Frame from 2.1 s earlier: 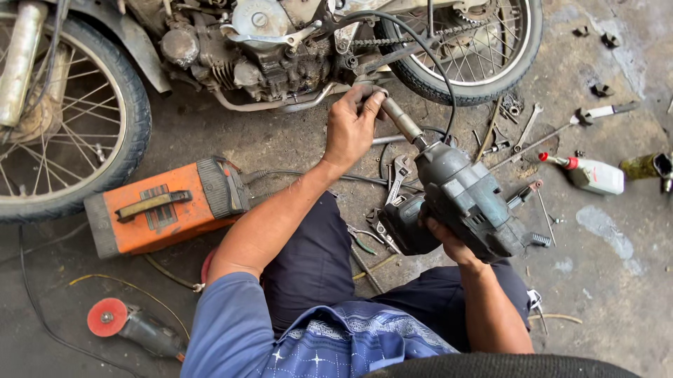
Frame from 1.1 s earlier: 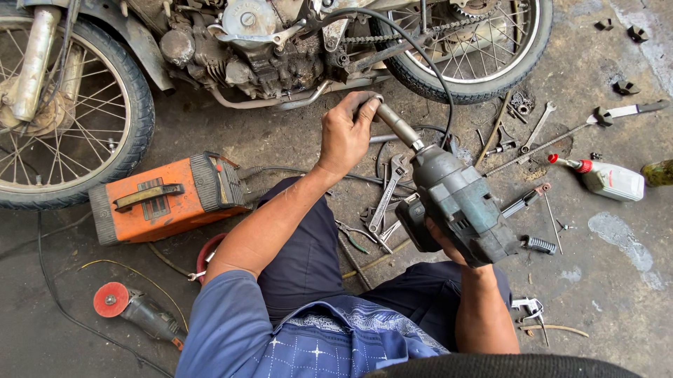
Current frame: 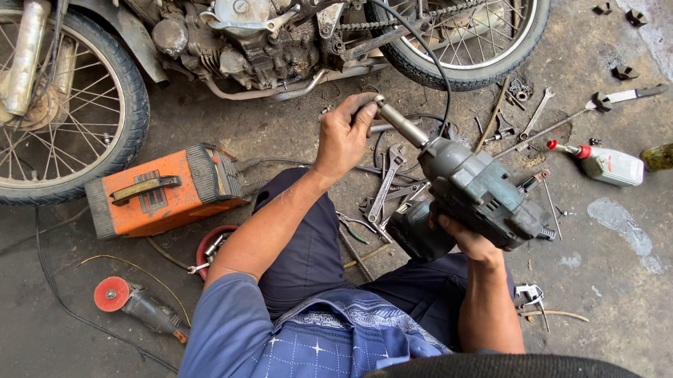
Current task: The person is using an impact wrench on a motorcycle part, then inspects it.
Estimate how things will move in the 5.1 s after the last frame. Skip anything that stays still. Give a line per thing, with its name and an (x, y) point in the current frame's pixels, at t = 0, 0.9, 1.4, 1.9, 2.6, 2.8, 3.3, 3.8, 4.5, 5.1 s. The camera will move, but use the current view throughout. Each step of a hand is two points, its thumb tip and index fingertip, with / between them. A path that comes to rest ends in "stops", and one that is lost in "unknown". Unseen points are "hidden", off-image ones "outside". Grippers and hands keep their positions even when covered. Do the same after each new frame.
cordless impact wrench: (473, 194) (453, 207) (462, 207) (453, 207) (458, 220) (464, 220) (436, 246) (426, 248) stops
long steel socket: (403, 125) (393, 129) (403, 132) (398, 131) (391, 140) (387, 143) (353, 153) (354, 166) (358, 184) (346, 158)
small threaded metal part: (380, 101) hidden hidden hidden hidden hidden hidden (334, 162) (320, 159) (315, 158)
small combination spanner: hidden hidden hidden hidden (327, 165) (327, 159) (322, 149) (324, 165) (296, 165) (290, 162)
left hand: (371, 109)/(380, 101) (362, 115)/(372, 108) (371, 108)/(381, 101) (368, 108)/(381, 104) (368, 122)/(374, 120) (364, 122)/(367, 122) (338, 154)/(340, 147) (342, 171)/(344, 160) (314, 168)/(314, 159) (310, 165)/(309, 156)
right hand: (422, 225)/(429, 217) (419, 226)/(435, 215) (427, 231)/(440, 212) (442, 232)/(454, 209) (467, 237)/(477, 209) (464, 242)/(476, 215) (432, 255)/(440, 236) (371, 189)/(385, 167) (364, 172)/(362, 173) (362, 150)/(361, 144)

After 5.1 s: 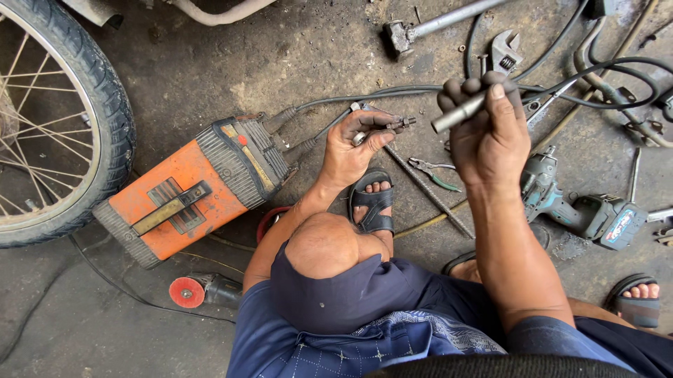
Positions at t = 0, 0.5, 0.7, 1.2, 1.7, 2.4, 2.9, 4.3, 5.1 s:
cordless impact wrench: (566, 208) (566, 208) (566, 208) (566, 208) (566, 208) (566, 208) (566, 208) (566, 208) (550, 203)
long steel socket: (459, 113) (443, 109) (429, 113) (417, 126) (419, 127) (418, 122) (410, 132) (429, 146) (423, 111)
small combination spanner: (360, 138) (370, 133) (365, 129) (373, 154) (381, 161) (387, 161) (391, 161) (397, 177) (387, 155)
left hand: (395, 137)/(389, 121) (403, 134)/(398, 118) (397, 128)/(393, 116) (395, 123)/(397, 115) (385, 113)/(407, 100) (394, 113)/(405, 102) (401, 122)/(406, 122) (416, 136)/(414, 141) (406, 101)/(405, 108)
right hand: (494, 95)/(489, 82) (485, 93)/(480, 84) (448, 108)/(446, 107) (425, 135)/(420, 131) (412, 132)/(413, 123) (412, 125)/(420, 111) (400, 144)/(408, 125) (420, 158)/(436, 135) (544, 227)/(571, 193)

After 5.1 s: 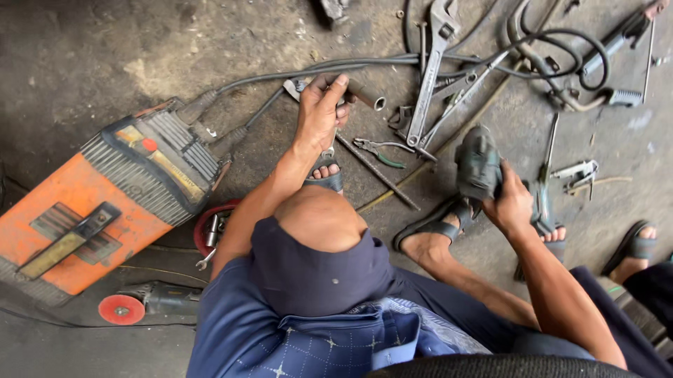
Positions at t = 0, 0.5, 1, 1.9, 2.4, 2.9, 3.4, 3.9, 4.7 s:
cordless impact wrench: (486, 173) (478, 147) (456, 135) (422, 169) (419, 182) (465, 170) (464, 170) (493, 167) (493, 167)
long steel socket: (365, 93) (359, 74) (360, 80) (356, 105) (357, 123) (351, 84) (387, 106) (405, 121) (448, 102)
small threaded metal part: hidden hidden hidden hidden hidden hidden (361, 106) (368, 110) (380, 104)
left hand: (345, 83)/(345, 91) (331, 57)/(331, 68) (323, 62)/(327, 73) (337, 86)/(340, 91) (349, 100)/(350, 100) (328, 79)/(325, 74) (373, 122)/(368, 102) (368, 119)/(377, 106) (368, 111)/(373, 104)
right hand: (482, 197)/(503, 163) (442, 176)/(437, 175) (411, 178)/(420, 161) (430, 186)/(433, 185) (435, 185)/(421, 161) (469, 173)/(472, 153) (466, 144)/(480, 116) (403, 134)/(412, 113) (482, 87)/(467, 96)

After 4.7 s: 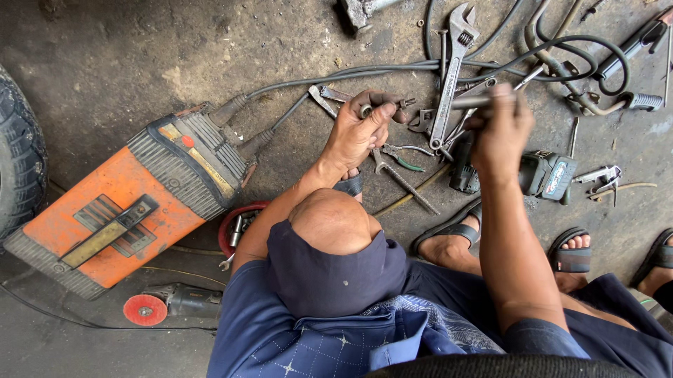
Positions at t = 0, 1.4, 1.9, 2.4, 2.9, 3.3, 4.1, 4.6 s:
long steel socket: (470, 103) (411, 133) stops
small threaded metal part: (404, 104) (361, 99) (375, 99) (377, 92) (366, 91) (343, 100) (332, 96) (340, 102)
small combination spanner: hidden (359, 158) (369, 158) (369, 147) (339, 109) (319, 121) (307, 118) (313, 121)
green-handled pliers: (404, 155) (404, 155) (394, 153) (425, 147) (401, 140) (369, 137) (357, 132) (364, 135)
left hand: (392, 110)/(397, 104) (355, 106)/(365, 104) (366, 106)/(378, 104) (372, 100)/(380, 98) (364, 102)/(370, 93) (344, 108)/(354, 91) (328, 103)/(340, 87) (339, 109)/(348, 99)
right hand: (503, 87)/(489, 97) (415, 154)/(418, 153) (393, 178)/(407, 166) (421, 163)/(429, 173) (401, 166)/(403, 169) (387, 177)/(378, 176) (383, 170)/(367, 169) (405, 173)/(369, 163)

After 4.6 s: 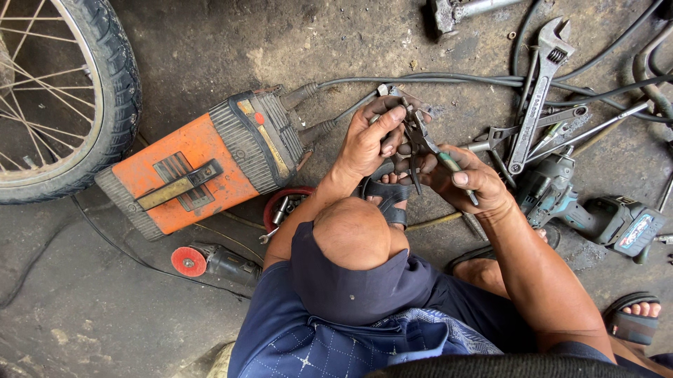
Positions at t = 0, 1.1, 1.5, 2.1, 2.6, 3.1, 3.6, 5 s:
small threaded metal part: (406, 105) (406, 103) (427, 96) (440, 88) (403, 59) (400, 60) (424, 20) outside
small combination spanner: (374, 120) (377, 121) (377, 142) (389, 130) stops
green-handled pliers: (424, 143) (423, 141) (437, 137) (435, 114) (393, 92) (402, 96) (406, 77) outside
left hand: (403, 112)/(414, 104) (403, 110)/(416, 100) (399, 112)/(395, 109) (425, 152)/(428, 121) (389, 138)/(397, 116) (411, 131)/(411, 130) (431, 112)/(414, 96) outside
right hand: (458, 190)/(422, 172) (425, 180)/(419, 174) (417, 182)/(423, 175) (431, 135)/(425, 136) (390, 116)/(394, 122) outside outside outside

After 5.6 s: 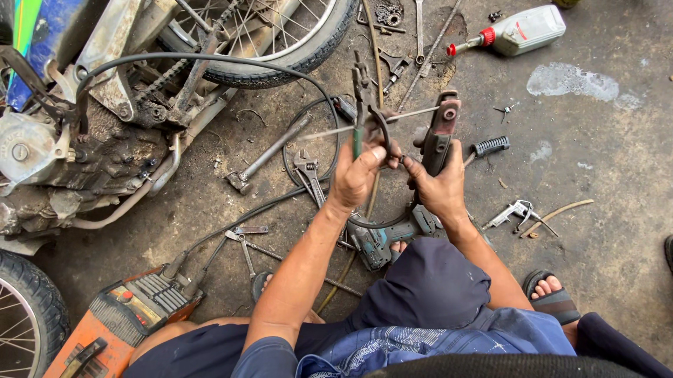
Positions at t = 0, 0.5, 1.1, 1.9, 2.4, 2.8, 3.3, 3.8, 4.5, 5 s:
small threaded metal part: (356, 58) (373, 45) (367, 51) (360, 58) (375, 58) (325, 89) (208, 201) (230, 224) stops
green-handled pliers: (364, 103) (364, 99) (359, 96) (354, 109) (362, 109) (327, 128) (227, 217) (243, 242) stops
welding electrode holder with rod: (439, 139) (424, 146) (423, 150) (416, 150) (418, 149) (426, 138) (300, 148) (257, 171) (250, 164) (252, 162)
left hand: (382, 157)/(388, 118) (373, 147)/(374, 110) (370, 141)/(371, 115) (365, 149)/(365, 121) (371, 150)/(372, 118) (339, 168)/(343, 152) (250, 228)/(251, 218) (260, 255)/(259, 249) stops
right hand: (407, 164)/(432, 149) (401, 172)/(416, 162) (397, 175)/(414, 176) (406, 178)/(411, 176) (399, 177)/(407, 171) (429, 153)/(441, 153) (325, 160)/(311, 152) (258, 162)/(262, 156) (248, 158)/(257, 146) (250, 150)/(259, 144)

